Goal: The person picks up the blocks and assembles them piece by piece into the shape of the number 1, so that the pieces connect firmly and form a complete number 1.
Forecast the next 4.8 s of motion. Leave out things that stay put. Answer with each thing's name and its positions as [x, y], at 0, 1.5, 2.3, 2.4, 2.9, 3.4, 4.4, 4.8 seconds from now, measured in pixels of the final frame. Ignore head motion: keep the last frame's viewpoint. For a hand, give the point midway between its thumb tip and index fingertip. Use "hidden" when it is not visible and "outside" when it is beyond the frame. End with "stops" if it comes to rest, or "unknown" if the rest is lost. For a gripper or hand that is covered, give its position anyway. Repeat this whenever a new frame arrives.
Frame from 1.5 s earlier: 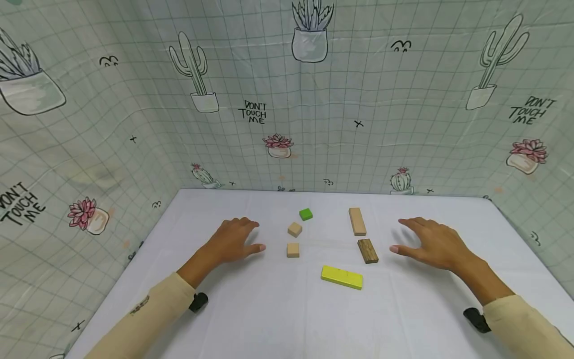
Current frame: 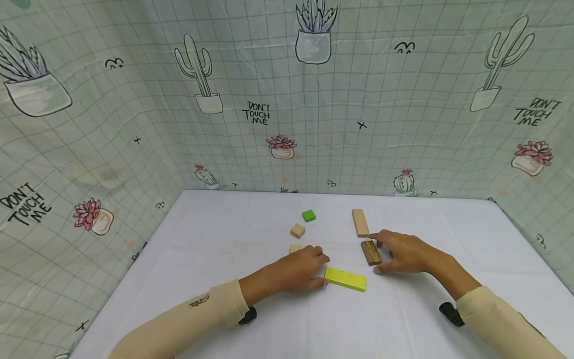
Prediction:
yellow rectangular block: [345, 279] [336, 281] stops
dark brown wooden block: [370, 252] [368, 252] [363, 254] [363, 253] [360, 254] [359, 254] [352, 257] [350, 259]
left hand: [329, 270] [321, 280] stops
right hand: [371, 252] [367, 252] [366, 252] [366, 253] [364, 253] [362, 253] [356, 255] [353, 257]

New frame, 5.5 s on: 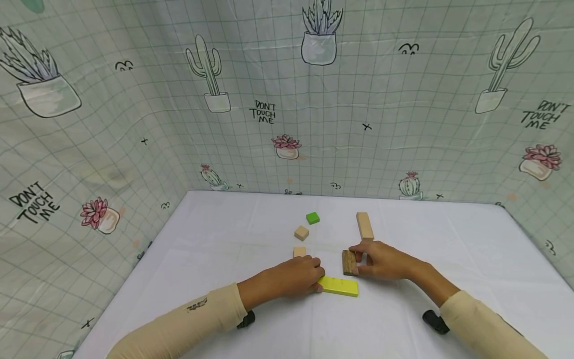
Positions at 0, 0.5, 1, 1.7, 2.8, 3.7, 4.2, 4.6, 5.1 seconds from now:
dark brown wooden block: [350, 262] [348, 262] [342, 259] [339, 261] [336, 263] stops
right hand: [352, 259] [351, 258] [346, 255] [342, 258] [338, 260] unknown

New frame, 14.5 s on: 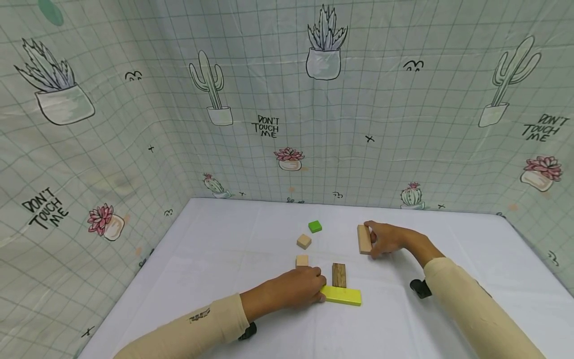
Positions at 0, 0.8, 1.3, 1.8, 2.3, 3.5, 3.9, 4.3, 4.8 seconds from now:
long light wooden block: [364, 239] [360, 242] [357, 244] [355, 245] stops
right hand: [367, 240] [363, 242] [361, 243] [358, 244] stops

